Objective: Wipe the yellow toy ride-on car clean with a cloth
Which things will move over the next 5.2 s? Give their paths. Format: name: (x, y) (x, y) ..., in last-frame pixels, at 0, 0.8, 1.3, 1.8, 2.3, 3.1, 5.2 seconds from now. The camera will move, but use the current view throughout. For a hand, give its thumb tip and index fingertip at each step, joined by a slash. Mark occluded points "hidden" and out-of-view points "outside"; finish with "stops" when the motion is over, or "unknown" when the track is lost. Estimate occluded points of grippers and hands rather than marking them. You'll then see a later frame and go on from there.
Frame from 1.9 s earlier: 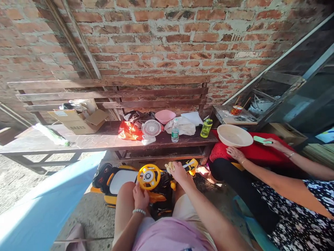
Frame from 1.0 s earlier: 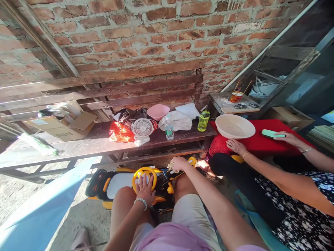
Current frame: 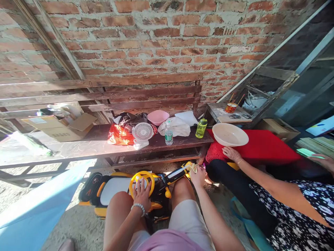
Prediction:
small yellowish cloth: (192, 167) (175, 185) (180, 171) (169, 177) (169, 173) (188, 165) hidden
right hand: (191, 171)/(193, 167) (179, 188)/(172, 185) (184, 168)/(181, 168) (171, 176)/(168, 173) (170, 173)/(167, 172) (191, 162)/(189, 159) unknown

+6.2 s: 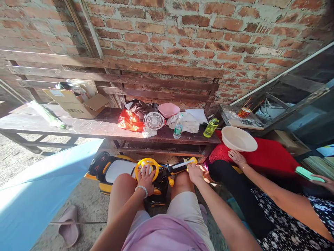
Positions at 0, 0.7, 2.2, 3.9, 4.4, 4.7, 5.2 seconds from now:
small yellowish cloth: (191, 166) (181, 170) (195, 157) hidden (182, 172) (177, 176) (172, 172)
left hand: (152, 188)/(154, 171) (151, 188)/(153, 171) (152, 189)/(154, 171) (156, 192)/(156, 171) (155, 191)/(156, 172) (156, 192)/(156, 172) (153, 190)/(156, 172)
right hand: (188, 172)/(186, 166) (185, 173)/(179, 168) (185, 164)/(183, 162) unknown

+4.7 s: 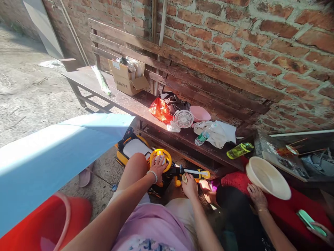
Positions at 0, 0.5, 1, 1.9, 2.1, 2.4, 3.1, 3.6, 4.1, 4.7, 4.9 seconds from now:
small yellowish cloth: (185, 178) (182, 173) (187, 181) (186, 181) (188, 185) (170, 177) (168, 180) (162, 180) (166, 178) (166, 180) (165, 181)
left hand: (161, 182)/(167, 165) (159, 179)/(167, 164) (160, 180)/(167, 165) (161, 181)/(167, 165) (161, 179)/(167, 164) (159, 176)/(164, 162) (155, 181)/(163, 163) stops
right hand: (184, 181)/(182, 173) (183, 176)/(182, 165) (187, 183)/(187, 177) (185, 184)/(185, 180) (187, 183)/(189, 181) (170, 181)/(168, 173) (167, 179)/(165, 171) (163, 181)/(160, 177) (168, 181)/(165, 173) (169, 185)/(167, 176) (169, 184)/(166, 178)

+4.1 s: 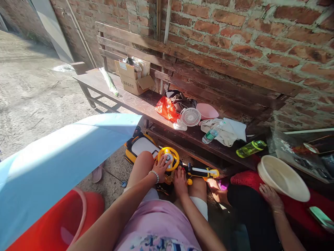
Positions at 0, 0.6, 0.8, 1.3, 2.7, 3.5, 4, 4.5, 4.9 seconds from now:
small yellowish cloth: (175, 176) (175, 178) (173, 179) (168, 181) hidden (167, 188) (171, 178) stops
right hand: (176, 179)/(173, 171) (177, 183)/(176, 174) (178, 181)/(174, 176) (168, 182)/(164, 175) (163, 182)/(160, 175) (169, 183)/(166, 181) (173, 179)/(170, 171) unknown

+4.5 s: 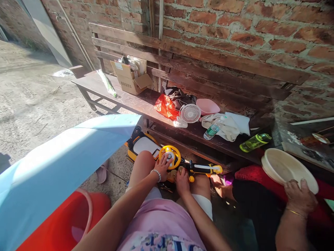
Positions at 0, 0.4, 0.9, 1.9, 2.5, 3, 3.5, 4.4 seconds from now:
small yellowish cloth: (173, 177) (173, 178) (173, 177) (174, 176) (173, 183) (174, 180) (174, 189) (171, 182)

